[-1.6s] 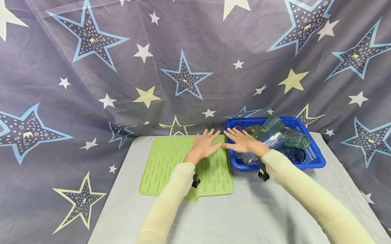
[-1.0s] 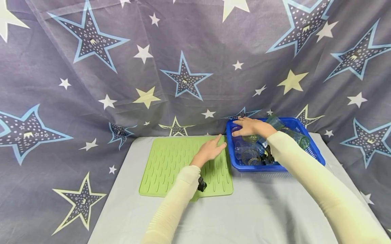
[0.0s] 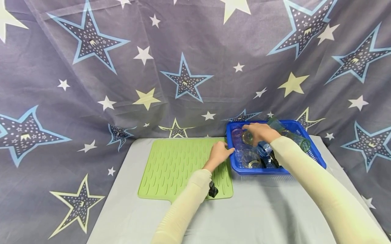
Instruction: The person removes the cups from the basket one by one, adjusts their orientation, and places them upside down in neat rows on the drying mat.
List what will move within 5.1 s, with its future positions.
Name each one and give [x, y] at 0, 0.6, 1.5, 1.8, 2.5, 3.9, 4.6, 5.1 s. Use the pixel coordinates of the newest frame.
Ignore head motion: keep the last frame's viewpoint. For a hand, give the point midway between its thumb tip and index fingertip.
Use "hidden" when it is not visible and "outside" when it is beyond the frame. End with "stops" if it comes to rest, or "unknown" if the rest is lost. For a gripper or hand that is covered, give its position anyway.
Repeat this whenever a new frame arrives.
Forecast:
yellow glass cup: [250, 137] [250, 137] [248, 133] [249, 132] [250, 127] [237, 124] [229, 127] [227, 130]
right hand: [242, 137] [246, 137] [244, 136] [245, 133] [245, 125] [235, 121] [227, 125] [225, 127]

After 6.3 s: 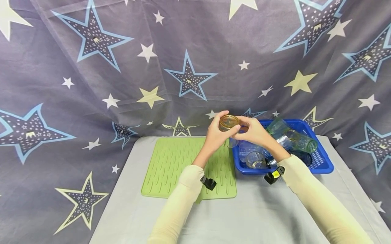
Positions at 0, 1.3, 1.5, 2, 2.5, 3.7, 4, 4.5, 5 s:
yellow glass cup: [229, 129] [221, 130] [215, 130] [199, 132] [180, 133] [162, 139] [164, 141] stops
light blue glass cup: [281, 143] [281, 143] [281, 143] [281, 143] [281, 143] [269, 144] stops
left hand: [227, 118] [220, 118] [215, 119] [198, 123] [179, 124] [158, 131] [159, 132] stops
right hand: [226, 127] [227, 127] [234, 131] [248, 140] [254, 144] [265, 143] stops

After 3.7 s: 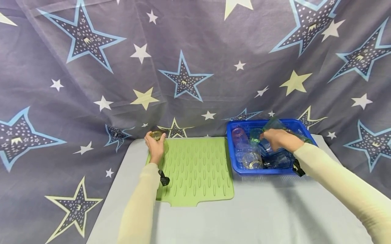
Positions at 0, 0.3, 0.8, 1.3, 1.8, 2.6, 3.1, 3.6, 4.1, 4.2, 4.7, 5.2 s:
light blue glass cup: [267, 146] [267, 145] [267, 144] [265, 144] [265, 144] [264, 137] [264, 133] [259, 132] [252, 129] [250, 127] [238, 127] [231, 130]
left hand: [153, 132] [155, 134] [156, 135] [157, 135] [157, 136] [157, 136] [157, 136] [156, 132] [171, 117] [175, 115] [198, 112] [215, 113]
right hand: [262, 143] [262, 142] [262, 143] [262, 144] [262, 144] [259, 137] [259, 133] [255, 130] [248, 124] [247, 123] [235, 122] [227, 124]

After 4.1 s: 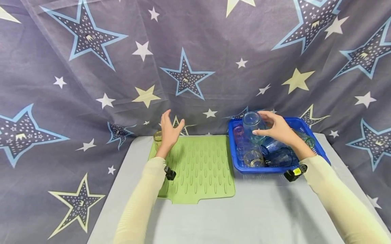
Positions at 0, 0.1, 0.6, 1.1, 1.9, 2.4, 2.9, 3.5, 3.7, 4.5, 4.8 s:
light blue glass cup: [254, 126] [251, 124] [238, 124] [230, 127] [228, 128] [225, 128] [224, 127] [220, 129] [215, 130] [195, 131] [188, 134]
left hand: [172, 115] [177, 113] [199, 110] [217, 111] [226, 117] [224, 119] [224, 118] [218, 120] [213, 121] [193, 123] [187, 126]
right hand: [250, 122] [248, 121] [236, 120] [228, 123] [225, 126] [222, 125] [221, 125] [225, 130] [232, 135] [247, 145] [247, 146]

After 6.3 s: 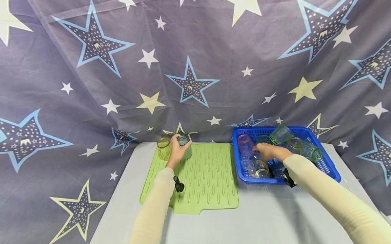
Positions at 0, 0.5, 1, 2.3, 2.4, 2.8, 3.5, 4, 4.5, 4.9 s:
clear glass cup: [251, 157] [251, 156] [251, 156] [251, 151] [250, 152] [250, 152] [252, 151] [254, 148] [253, 150] [251, 152]
right hand: [253, 155] [252, 155] [250, 155] [247, 149] [247, 148] [247, 149] [250, 150] [251, 145] [247, 143] [244, 145]

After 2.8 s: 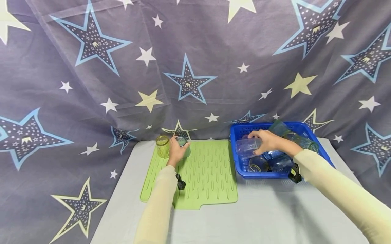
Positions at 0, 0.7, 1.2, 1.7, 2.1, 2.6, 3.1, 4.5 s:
left hand: [179, 139] [179, 139] [178, 139] [178, 139] [178, 139] [178, 140] [179, 140] [222, 124]
right hand: [245, 145] [247, 146] [249, 141] [245, 139] [241, 141] [240, 142] [242, 142] [241, 138]

